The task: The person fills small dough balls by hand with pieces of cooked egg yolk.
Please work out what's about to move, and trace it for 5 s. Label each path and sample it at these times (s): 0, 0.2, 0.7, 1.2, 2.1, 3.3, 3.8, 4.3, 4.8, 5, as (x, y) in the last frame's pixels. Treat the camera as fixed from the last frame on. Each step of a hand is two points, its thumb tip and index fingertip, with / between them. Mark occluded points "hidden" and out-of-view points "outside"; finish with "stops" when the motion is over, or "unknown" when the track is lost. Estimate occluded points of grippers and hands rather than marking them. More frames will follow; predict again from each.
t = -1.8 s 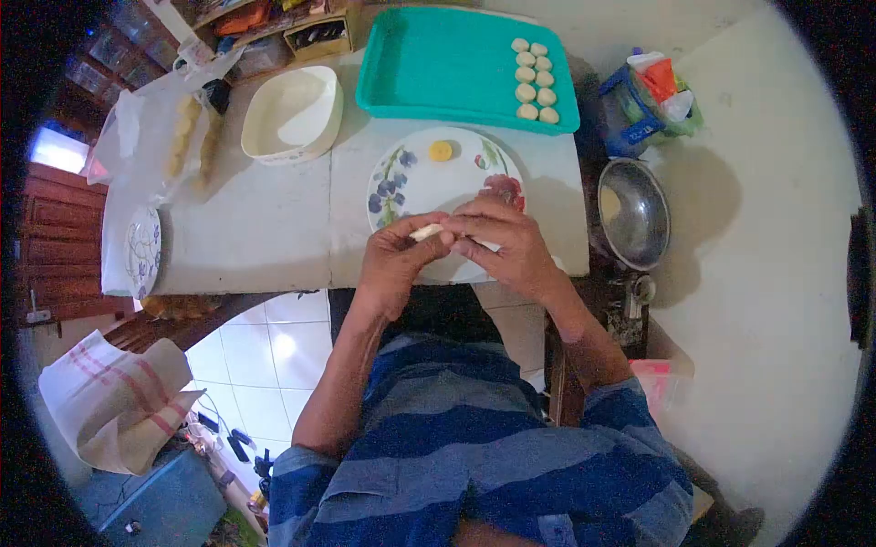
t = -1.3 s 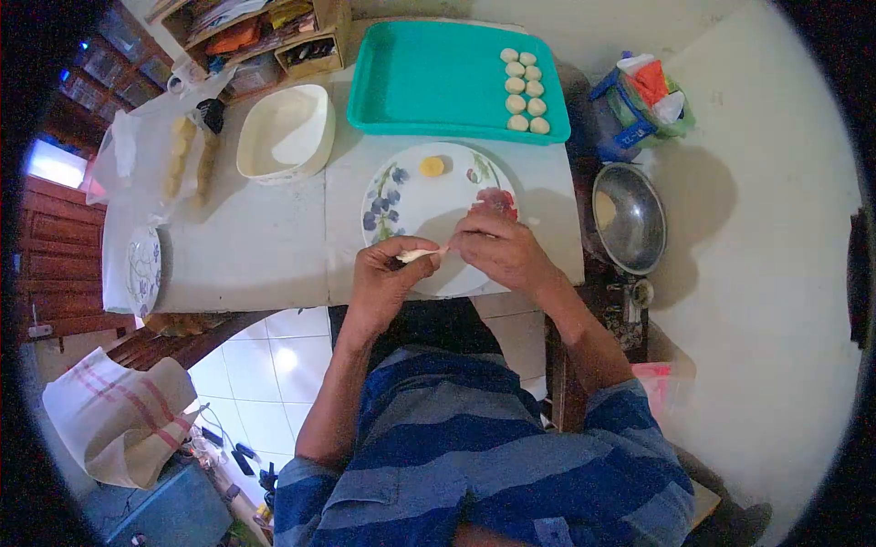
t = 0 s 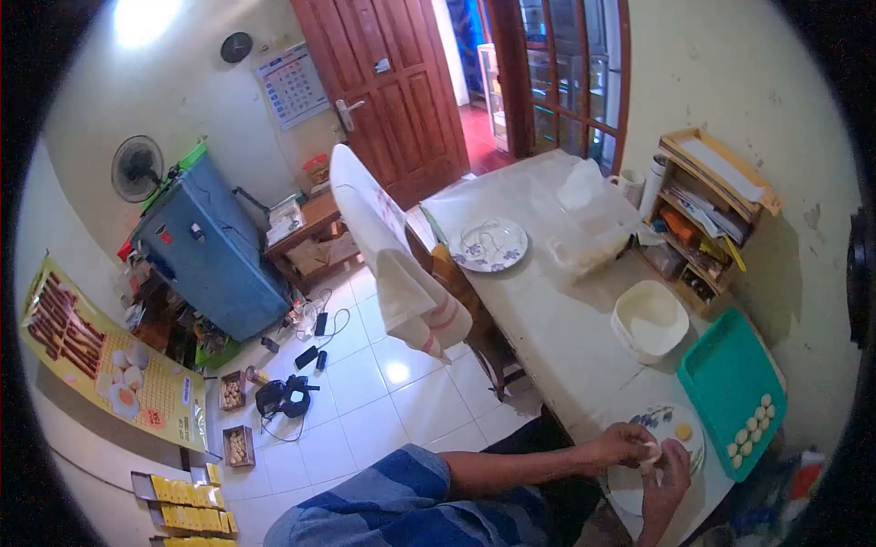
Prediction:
pale dough lump: (650, 450) (651, 456) (653, 475) (640, 473) (649, 465) (654, 475) (648, 474) (639, 482) (663, 432) (664, 432)
left hand: (652, 451)/(654, 449) (650, 458)/(654, 454) (652, 474)/(657, 470) (641, 481)/(646, 480) (648, 469)/(655, 461) (655, 474)/(658, 469) (651, 482)/(653, 476) (641, 483)/(645, 480) (656, 433)/(666, 425) (659, 432)/(672, 422)
right hand: (652, 460)/(661, 451) (653, 465)/(659, 460) (654, 482)/(662, 471) (644, 495)/(652, 483) (674, 481)/(683, 474) (656, 485)/(664, 474) (648, 493)/(658, 480) (660, 491)/(667, 483) (666, 496)/(674, 488) (663, 486)/(670, 480)

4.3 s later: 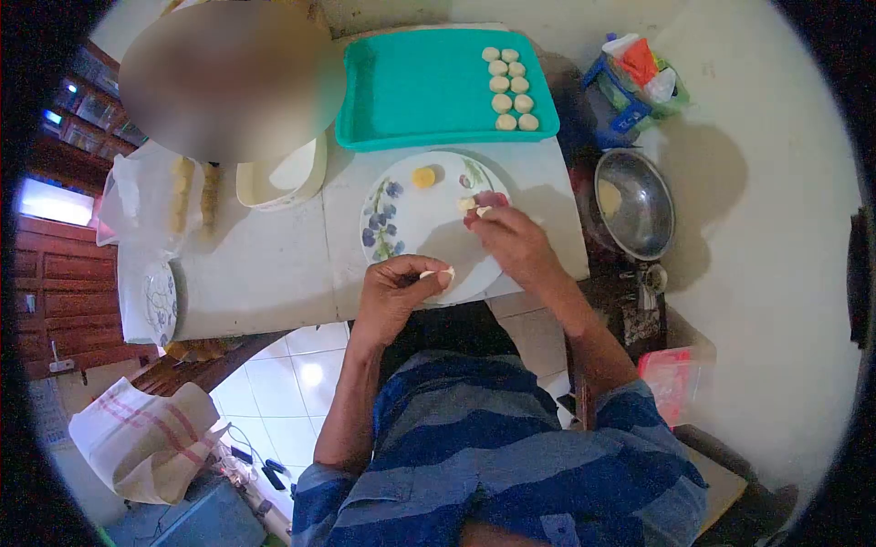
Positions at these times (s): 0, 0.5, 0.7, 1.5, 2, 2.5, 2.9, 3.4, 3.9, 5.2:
pale dough lump: (441, 276) (406, 206) stops
pale dough wrapper piece: (483, 212) (483, 233) (466, 240) (438, 237) (436, 236) (435, 239) (433, 234) (436, 236) stops
left hand: (443, 276)/(444, 267) (401, 216)/(402, 198) (396, 218)/(393, 197) (443, 271)/(430, 238) (443, 274)/(434, 239) (431, 261)/(419, 223) (434, 267)/(422, 226) (429, 270)/(418, 229) (441, 276)/(438, 236) (435, 257)/(433, 223)
right hand: (481, 245)/(473, 234) (491, 244)/(486, 230) (472, 245)/(469, 233) (475, 262)/(448, 242) (468, 256)/(451, 237) (471, 254)/(445, 233) (466, 253)/(439, 229) (458, 271)/(443, 248) (470, 267)/(453, 243) (469, 254)/(447, 227)

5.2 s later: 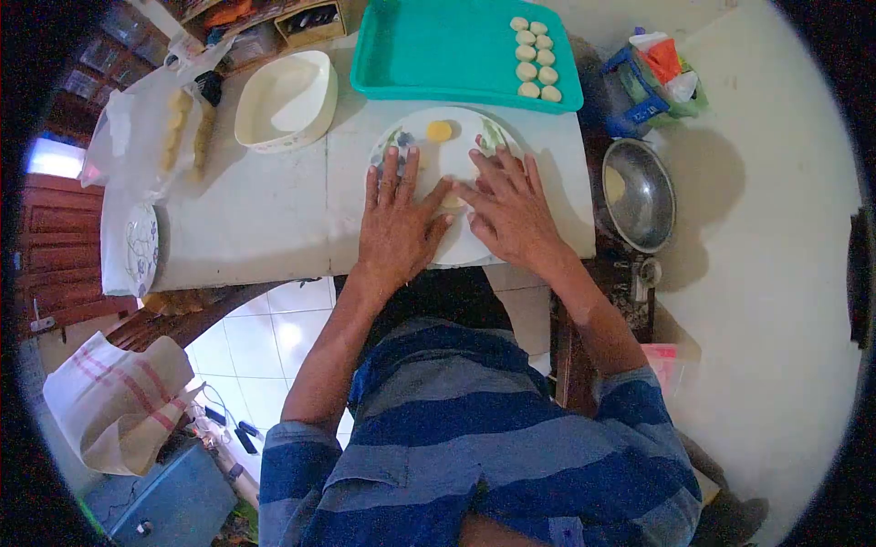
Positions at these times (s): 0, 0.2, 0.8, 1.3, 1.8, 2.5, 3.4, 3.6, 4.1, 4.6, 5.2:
left hand: (443, 215)/(444, 179) (443, 212)/(442, 174) (440, 224)/(439, 185) (432, 229)/(426, 190) (450, 233)/(447, 195) (458, 232)/(453, 191) (459, 248)/(451, 210) (454, 246)/(445, 209) (463, 235)/(453, 195) (472, 248)/(460, 210) (436, 227)/(422, 182)
right hand: (479, 215)/(459, 184) (474, 216)/(455, 184) (477, 212)/(460, 182) (460, 230)/(450, 202) (471, 230)/(466, 203) (478, 207)/(473, 188) (483, 234)/(471, 207) (484, 228)/(473, 201) (481, 210)/(469, 185) (488, 224)/(483, 201) (454, 151)/(448, 118)

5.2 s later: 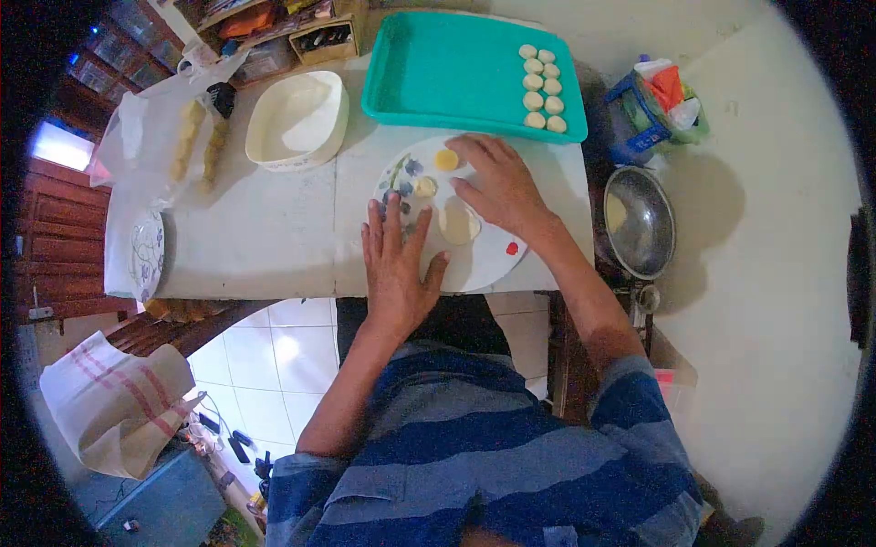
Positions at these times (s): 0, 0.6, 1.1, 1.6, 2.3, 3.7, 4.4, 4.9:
yellow egg yolk piece: (446, 160) (464, 220) (463, 225) (461, 225) (461, 225) (461, 225) (458, 226) (455, 228)
left hand: (441, 256)/(429, 211) (439, 259)/(430, 220) (458, 263)/(450, 218) (431, 226)/(426, 198) (440, 218)/(438, 203) (442, 221)/(446, 207) (439, 225)/(438, 212) (440, 229)/(440, 217)
right hand: (461, 181)/(456, 148) (463, 237)/(456, 212) (462, 243)/(457, 214) (469, 200)/(465, 184) (458, 208)/(454, 201) (471, 219)/(463, 209) (474, 238)/(458, 218) (473, 239)/(463, 223)

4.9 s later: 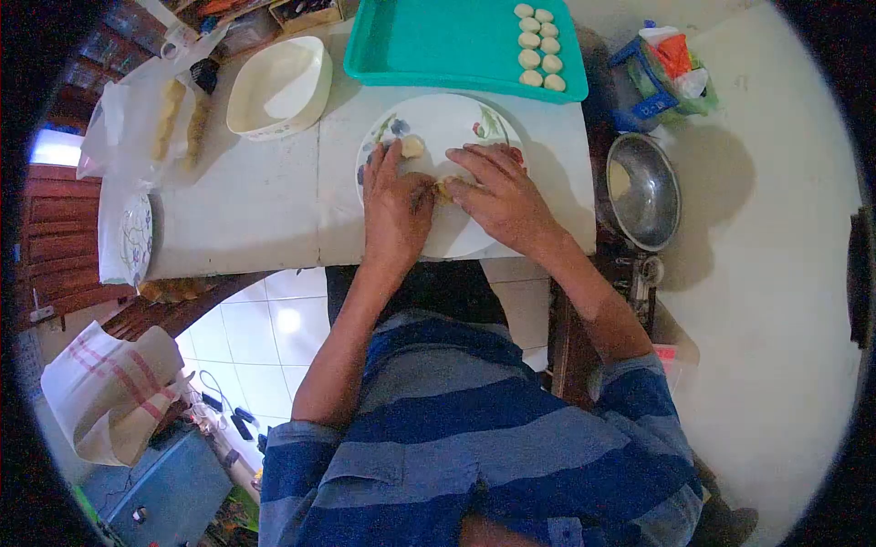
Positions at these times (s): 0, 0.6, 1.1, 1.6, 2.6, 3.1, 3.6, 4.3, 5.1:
left hand: (427, 191)/(428, 178) (429, 193)/(426, 180) (431, 201)/(422, 171) (448, 202)/(432, 158) (437, 203)/(425, 164) (427, 197)/(424, 186) (429, 200)/(426, 189) (432, 214)/(435, 181) (431, 203)/(428, 194)
right hand: (463, 201)/(452, 183) (464, 203)/(451, 188) (462, 207)/(454, 186) (475, 180)/(465, 171) (471, 206)/(454, 176) (470, 187)/(466, 151) (462, 193)/(462, 156) stops

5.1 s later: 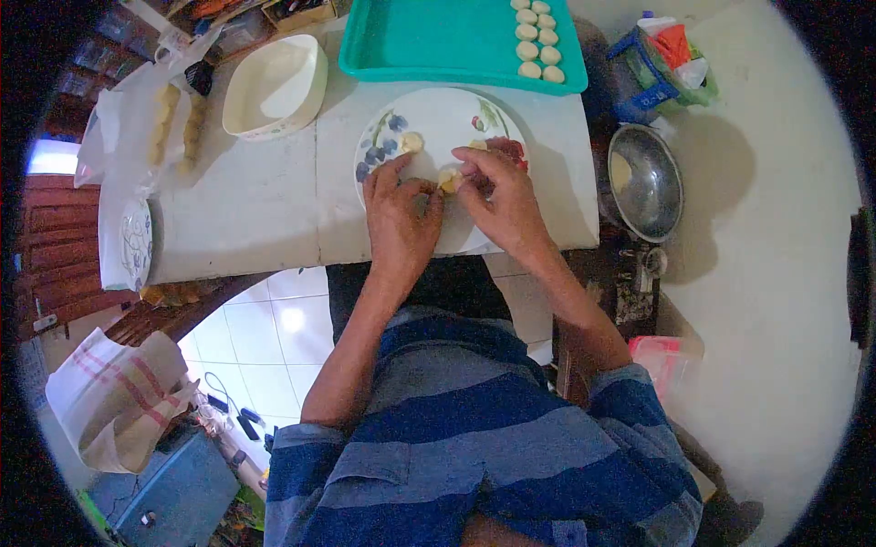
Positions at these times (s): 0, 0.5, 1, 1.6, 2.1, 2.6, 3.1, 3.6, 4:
pale dough wrapper piece: (449, 179) (448, 179) (449, 181) (446, 182) (446, 178) (454, 180) (461, 181) (443, 189) (447, 198)
left hand: (431, 199)/(428, 189) (435, 219)/(433, 191) (437, 205)/(430, 193) (433, 198)/(426, 179) (445, 190)/(432, 161) (444, 189)/(435, 170) (460, 192)/(450, 166) (428, 176)/(441, 166) (429, 189)/(441, 180)
right hand: (463, 182)/(458, 155) (449, 182)/(456, 151) (461, 176)/(462, 148) (459, 179)/(459, 150) (463, 200)/(458, 178) (487, 185)/(485, 159) (493, 189)/(492, 160) (476, 219)/(462, 202) (475, 227)/(455, 212)

